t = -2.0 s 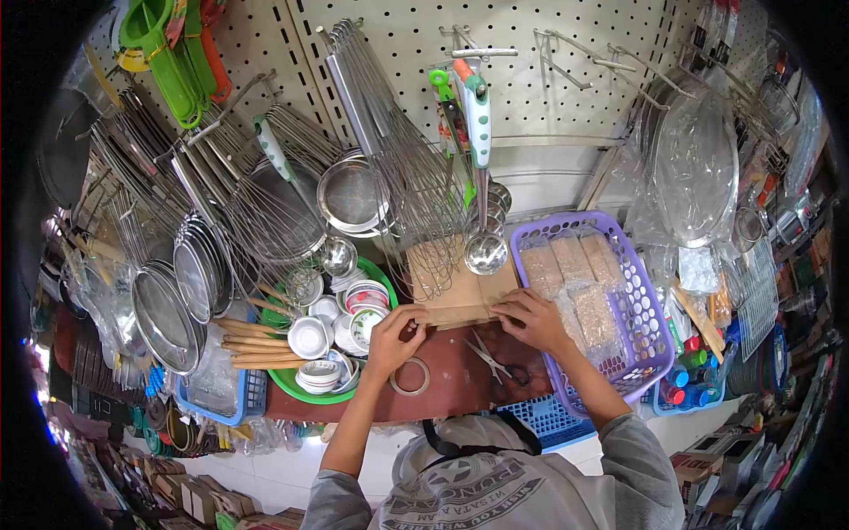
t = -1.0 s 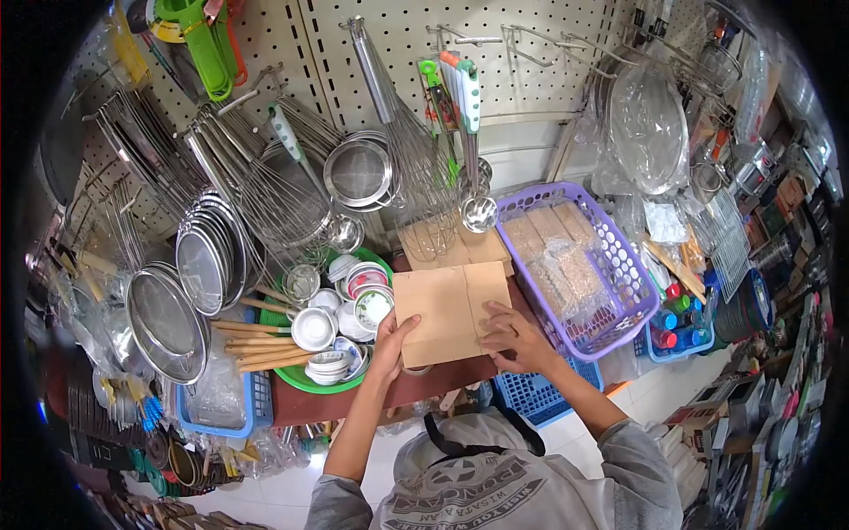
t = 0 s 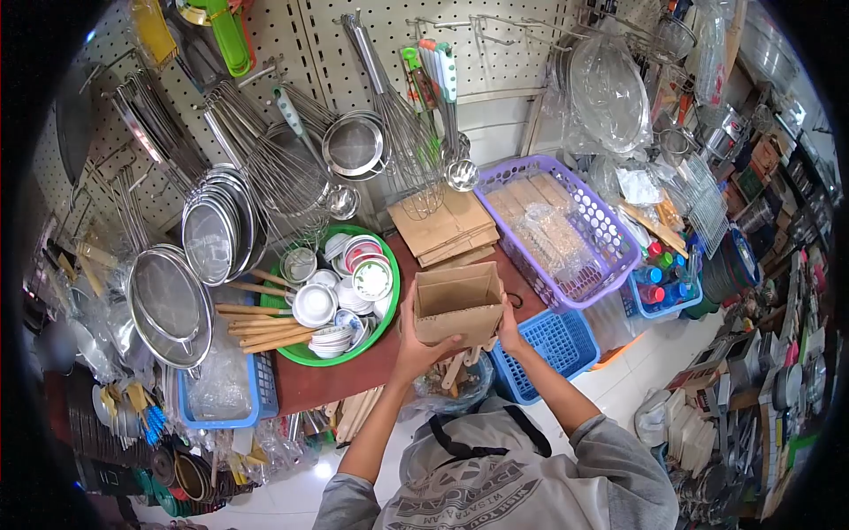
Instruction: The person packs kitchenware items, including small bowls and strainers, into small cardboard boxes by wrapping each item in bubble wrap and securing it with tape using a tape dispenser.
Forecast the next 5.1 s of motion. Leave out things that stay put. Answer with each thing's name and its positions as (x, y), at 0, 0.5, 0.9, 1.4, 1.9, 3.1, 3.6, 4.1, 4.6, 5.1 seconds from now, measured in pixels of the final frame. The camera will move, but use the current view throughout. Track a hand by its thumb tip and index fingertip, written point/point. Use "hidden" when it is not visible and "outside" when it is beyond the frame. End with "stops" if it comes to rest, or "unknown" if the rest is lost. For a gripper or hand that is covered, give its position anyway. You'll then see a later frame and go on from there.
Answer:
small brown cardboard box: (458, 305) (464, 301) (483, 309) (483, 308) (465, 316) (457, 305) (462, 299) stops
roll of clear tape: (415, 325) (415, 325) (415, 325) (415, 325) (415, 325) (415, 325) (418, 324) (414, 326) (410, 333) (415, 346)
left hand: (460, 337)/(418, 287) (470, 333)/(419, 282) (491, 332)/(449, 284) (485, 323)/(438, 286) (476, 335)/(443, 296) (453, 319)/(441, 295) (433, 341)/(425, 318) (408, 367)/(400, 336) (405, 354)/(403, 344) (404, 352)/(401, 337)
right hand: (502, 293)/(482, 278) (515, 288)/(484, 268) (511, 296)/(500, 268) (505, 296)/(499, 270) (488, 315)/(481, 269) (484, 302)/(475, 276) (492, 298)/(474, 287) (436, 361)/(414, 341) (419, 353)/(418, 342) (424, 354)/(430, 360)

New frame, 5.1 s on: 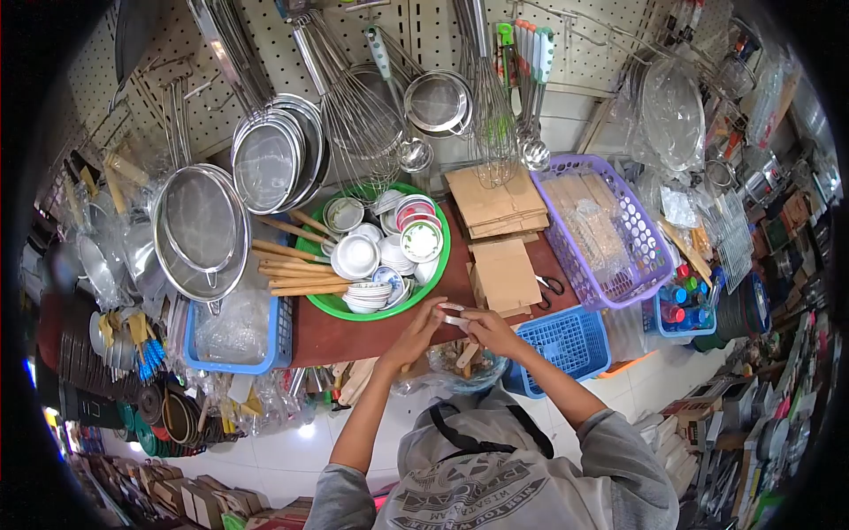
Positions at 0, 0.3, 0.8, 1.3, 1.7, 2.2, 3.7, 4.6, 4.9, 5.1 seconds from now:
roll of clear tape: (454, 315) (453, 303) (437, 286) (432, 288) (431, 288) stops
left hand: (445, 319)/(443, 304) (456, 312)/(448, 287) (434, 286)/(436, 274) (424, 281)/(428, 271) (421, 279)/(425, 265) (418, 275)/(429, 264) (412, 274)/(428, 261) (410, 273)/(426, 262) (401, 271)/(426, 262) (401, 267)/(426, 263)
right hand: (465, 324)/(469, 332) (466, 319)/(468, 330) (439, 295)/(444, 309) (437, 300)/(443, 312) (443, 298)/(446, 312) (444, 302)/(444, 314) (442, 306)/(438, 315) stops

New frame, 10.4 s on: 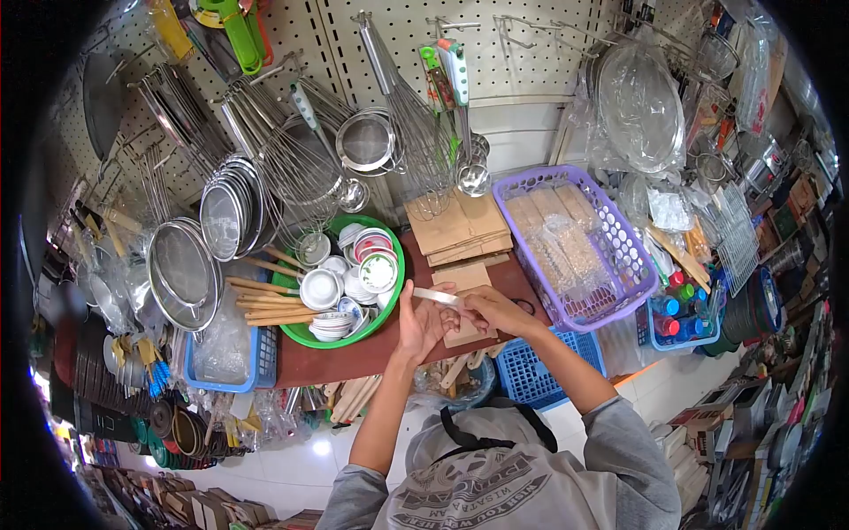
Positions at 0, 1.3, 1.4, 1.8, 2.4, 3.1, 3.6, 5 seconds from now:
roll of clear tape: (436, 298) (475, 314) (475, 316) (477, 315) (481, 318) (475, 321) (468, 324) (470, 334)
left hand: (408, 280)/(455, 287) (441, 301)/(478, 297) (443, 302)/(482, 297) (446, 304)/(485, 298) (444, 311)/(473, 299) (444, 313)/(463, 298) (435, 316)/(453, 299) (444, 323)/(455, 320)
right hand: (461, 302)/(466, 318) (508, 316)/(499, 329) (505, 318)/(496, 331) (508, 317)/(500, 329) (507, 315)/(505, 329) (498, 323)/(487, 333) (489, 326)/(484, 338) (489, 346)/(486, 354)

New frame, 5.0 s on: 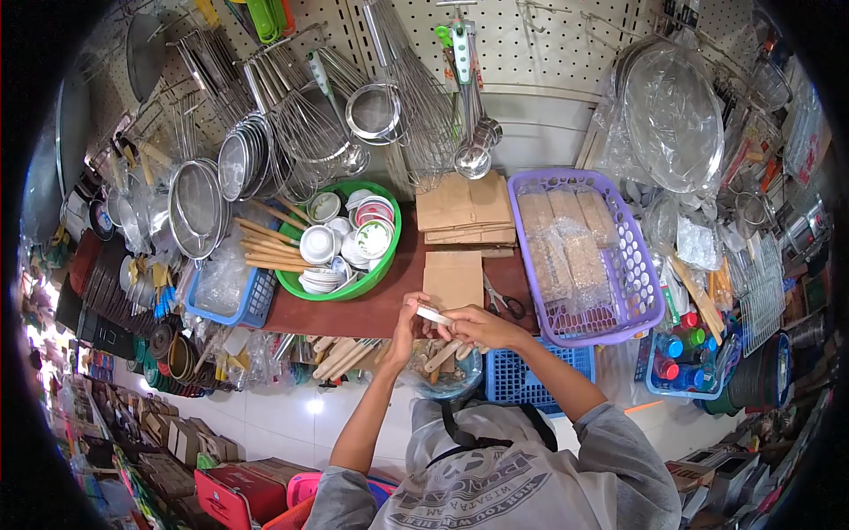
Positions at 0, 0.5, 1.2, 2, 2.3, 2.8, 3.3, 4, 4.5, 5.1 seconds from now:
roll of clear tape: (435, 315) (436, 314) (437, 306) (443, 302) (443, 305) (443, 312) (439, 318) (443, 340) (449, 352) (449, 361)
left hand: (411, 298)/(428, 300) (412, 294)/(432, 300) (414, 286)/(428, 302) (416, 275)/(433, 307) (417, 278)/(441, 310) (417, 285)/(439, 321) (412, 294)/(435, 327) (427, 328)/(426, 329) (449, 361)/(461, 357) (447, 348)/(457, 350)
right hand: (449, 332)/(445, 340) (452, 325)/(448, 339) (453, 319)/(447, 330) (469, 314)/(457, 292) (471, 315)/(469, 307) (467, 314)/(465, 308) (460, 316)/(460, 313) (456, 332)/(460, 325) stops

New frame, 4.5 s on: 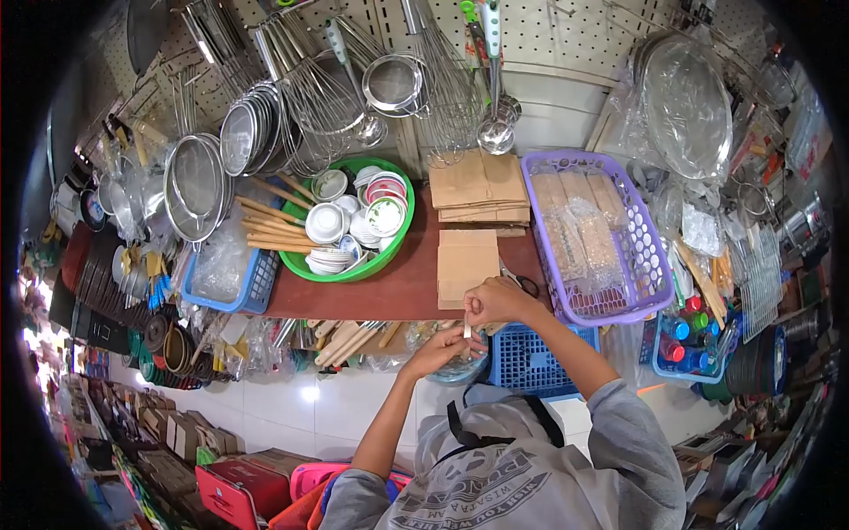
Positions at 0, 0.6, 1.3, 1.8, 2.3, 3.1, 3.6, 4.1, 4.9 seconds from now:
black-handled scissors: (517, 281) (517, 281) (517, 281) (517, 281) (517, 281) (517, 281) (517, 281) (517, 281) (507, 308)
left hand: (468, 342)/(480, 338) (466, 329)/(475, 331) (467, 316)/(467, 305) (464, 314)/(465, 304) (463, 314)/(467, 303) (460, 306)/(463, 296) (461, 302)/(462, 294) (459, 307)/(459, 294) (458, 313)/(457, 296)
right hand: (473, 318)/(475, 312) (471, 316)/(476, 306) (467, 303)/(472, 294) (468, 303)/(473, 294) (469, 297)/(471, 289) (482, 301)/(462, 291) (484, 295)/(461, 286) (499, 290)/(484, 267) (498, 316)/(508, 319)

